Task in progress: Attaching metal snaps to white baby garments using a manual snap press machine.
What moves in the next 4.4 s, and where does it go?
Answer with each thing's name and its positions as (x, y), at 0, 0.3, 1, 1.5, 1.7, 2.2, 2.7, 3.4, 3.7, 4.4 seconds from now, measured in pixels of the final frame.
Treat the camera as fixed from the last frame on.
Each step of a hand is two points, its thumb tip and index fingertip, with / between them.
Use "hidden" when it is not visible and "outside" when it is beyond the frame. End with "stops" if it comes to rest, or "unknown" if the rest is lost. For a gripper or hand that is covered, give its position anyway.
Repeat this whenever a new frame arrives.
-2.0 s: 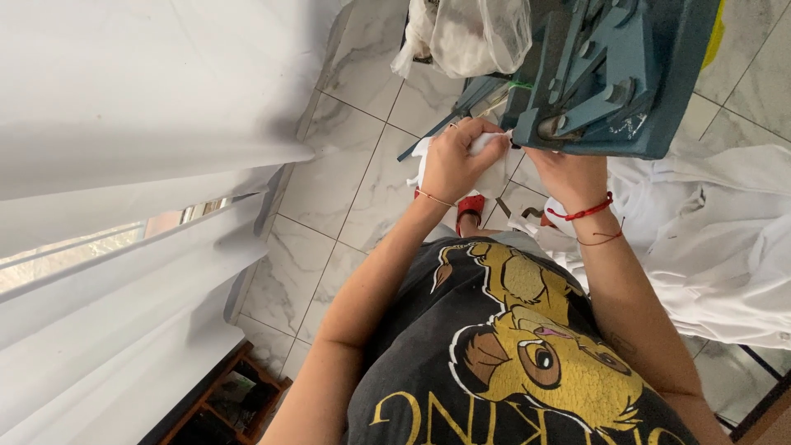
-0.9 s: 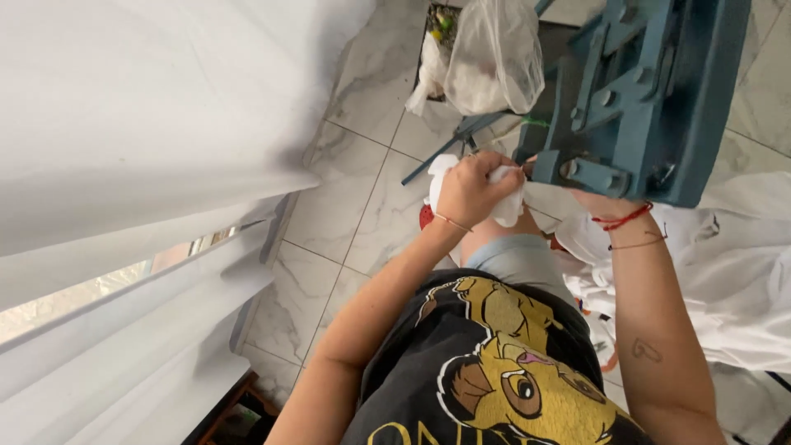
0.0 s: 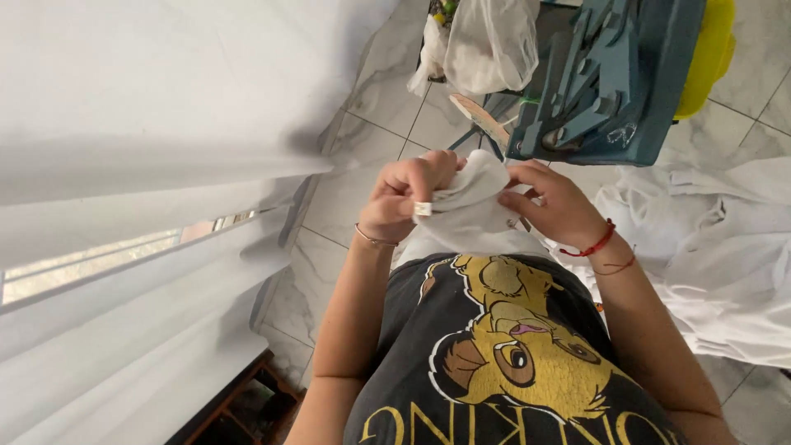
white baby garment with bear print: (470, 208) (429, 242) (438, 223) (478, 222) (463, 206) (453, 192) (463, 190) (464, 190) (470, 191) (465, 185)
left hand: (416, 211)/(420, 214) (348, 224)/(354, 240) (389, 235)/(373, 214) (448, 218)/(457, 219) (483, 232)/(477, 198) (489, 230)/(474, 205) (486, 200)/(476, 197) (487, 199)/(475, 196) (490, 203)/(473, 206) (483, 200)/(479, 198)
right hand: (497, 194)/(493, 181) (489, 214)/(479, 162) (471, 210)/(465, 227) (595, 145)/(598, 166) (600, 74)/(614, 81) (578, 106)/(577, 119) (527, 149)/(524, 164) (661, 53)/(661, 57) (647, 41)/(649, 48) (555, 114)/(561, 130)

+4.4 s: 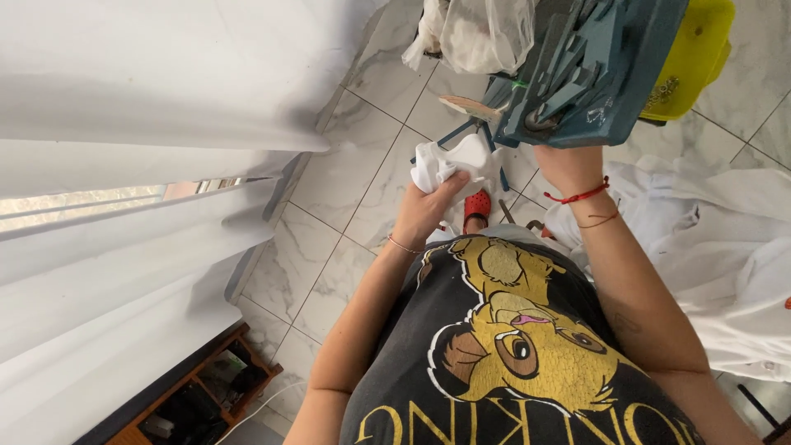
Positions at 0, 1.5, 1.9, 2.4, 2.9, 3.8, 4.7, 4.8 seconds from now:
white baby garment with bear print: (451, 163) (485, 198) (496, 189) (495, 177) (498, 179) (488, 176) (511, 221) (507, 223)
left hand: (467, 179)/(463, 178) (502, 163)/(504, 161) (502, 153)/(504, 153) (503, 135)/(502, 139) (504, 137)/(506, 141) (496, 145)/(493, 144) (503, 200)/(503, 202) (495, 209)/(495, 214)
right hand: (549, 104)/(553, 121) (512, 158)/(512, 154) (516, 143)/(521, 138) (516, 136)/(519, 135) (497, 150)/(499, 151) (539, 128)/(535, 138) outside/(632, 7) (614, 4)/(627, 4)

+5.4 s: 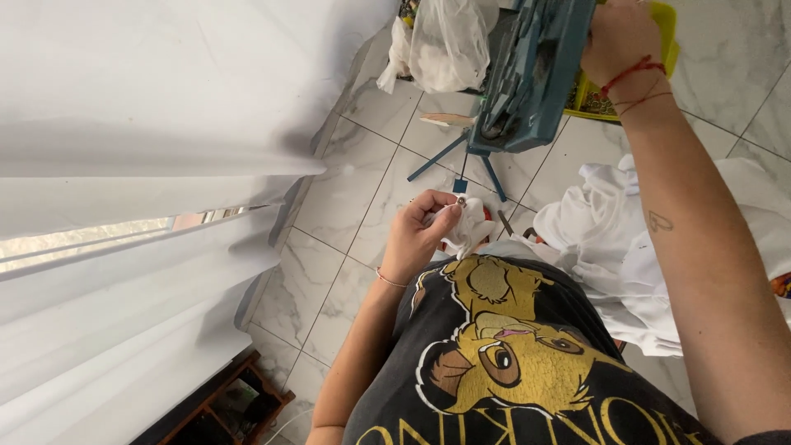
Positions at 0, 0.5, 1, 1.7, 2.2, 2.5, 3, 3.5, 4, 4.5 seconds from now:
white baby garment with bear print: (470, 225) (466, 218) (469, 217) (473, 213) (467, 213) (464, 214) (482, 209) (618, 302) (776, 331) outside
left hand: (457, 208)/(460, 211) (462, 205)/(462, 202) (461, 201)/(461, 197) (462, 193)/(463, 197) (457, 195)/(457, 194) (452, 197)/(453, 194) (474, 212)/(476, 207) (585, 279)/(595, 280) outside outside/(772, 368)
right hand: (560, 18)/(582, 21) (607, 13)/(594, 27) (493, 147)/(494, 132) (600, 71)/(603, 72) (516, 117)/(515, 128) (508, 127)/(507, 144) (537, 191)/(487, 222) (669, 327)/(655, 331) outside outside

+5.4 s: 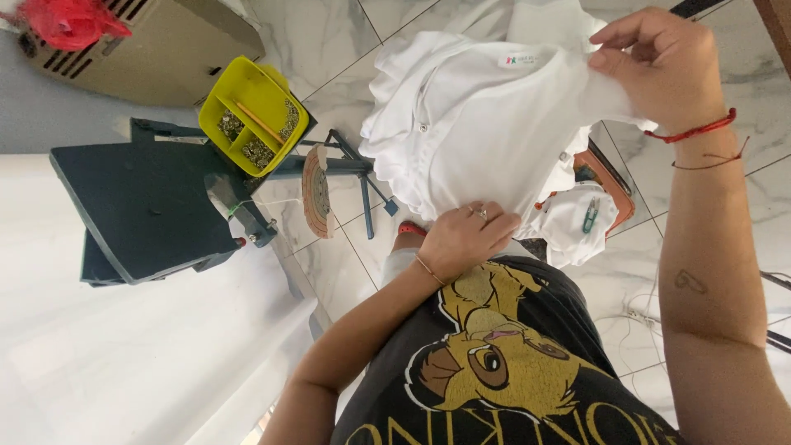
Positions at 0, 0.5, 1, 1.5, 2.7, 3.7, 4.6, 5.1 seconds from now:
white baby garment with bear print: (494, 133) (498, 131) (467, 114) (468, 106) (256, 348) (274, 268) (294, 262) (258, 294)
left hand: (514, 218)/(504, 227) (439, 158)/(422, 138) (412, 130)/(408, 127) (410, 129)/(413, 128) (211, 326)/(241, 282) (249, 247)/(257, 244) (259, 245)/(264, 241) (246, 279)/(226, 267)
right hand: (595, 58)/(598, 46) (564, 69)/(581, 62) (447, 143)/(443, 133) (429, 138)/(426, 121) (282, 311)/(271, 284) (237, 231)/(256, 233) (289, 215)/(300, 208) (257, 281)/(243, 262)

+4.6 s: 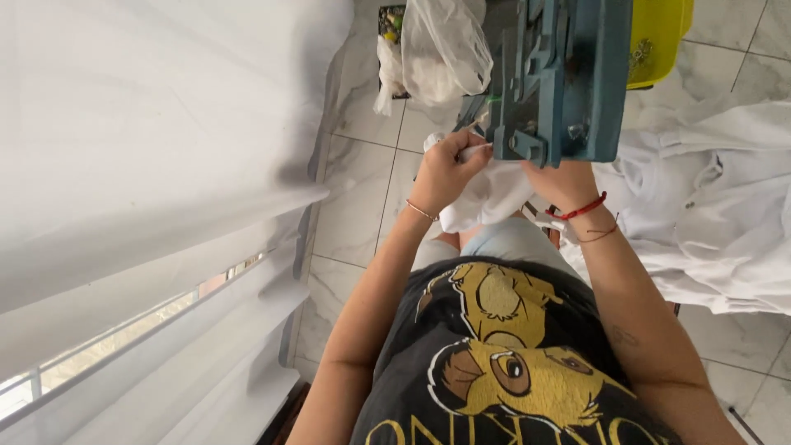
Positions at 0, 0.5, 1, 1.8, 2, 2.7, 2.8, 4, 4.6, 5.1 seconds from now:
white baby garment with bear print: (488, 192) (493, 212) (525, 208) (538, 196) (537, 198) (522, 201) (520, 199) (510, 193) stops
left hand: (489, 153)/(485, 149) (487, 185)/(485, 159) (521, 208)/(514, 192) (541, 215)/(548, 212) (541, 218)/(540, 204) (545, 210)/(525, 206) (543, 209)/(523, 211) (512, 216)/(502, 214) stops
right hand: (523, 145)/(530, 145) (513, 203)/(510, 170) (568, 210)/(544, 207) (556, 204)/(554, 199) (550, 201)/(552, 197) (537, 197)/(537, 193) (542, 181)/(532, 185) outside (513, 137)/(513, 139) (623, 41)/(616, 55)

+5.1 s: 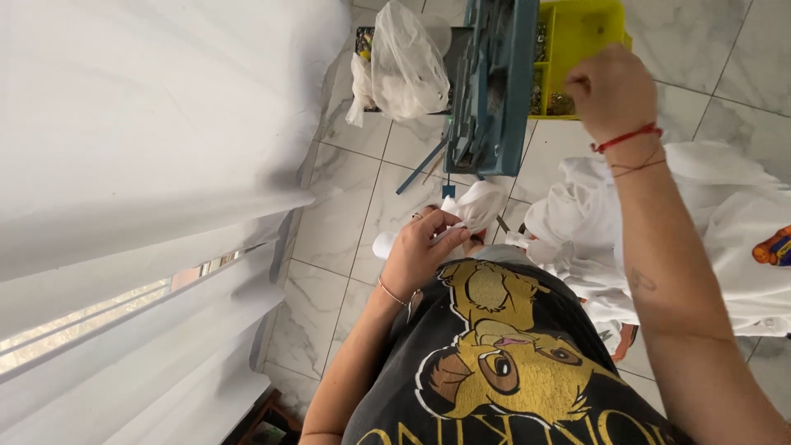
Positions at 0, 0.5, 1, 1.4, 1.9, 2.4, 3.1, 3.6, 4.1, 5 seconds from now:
white baby garment with bear print: (467, 210) (464, 211) (466, 214) (461, 217) (495, 229) (768, 305) (752, 256) (764, 276) (789, 295) (738, 292)
left hand: (465, 232)/(458, 230) (462, 233)/(455, 230) (464, 237)/(454, 229) (461, 242)/(451, 233) (468, 250)/(472, 248) (734, 293)/(724, 279) (643, 140)/(632, 131) (757, 314)/outside (787, 143)/outside outside
right hand: (574, 79)/(569, 90) (573, 93)/(579, 100) (510, 121)/(510, 132) (457, 163)/(472, 134) (559, 225)/(507, 178) outside (713, 297)/(740, 275) (744, 321)/(786, 309) (790, 347)/(789, 346) (732, 343)/(746, 343)

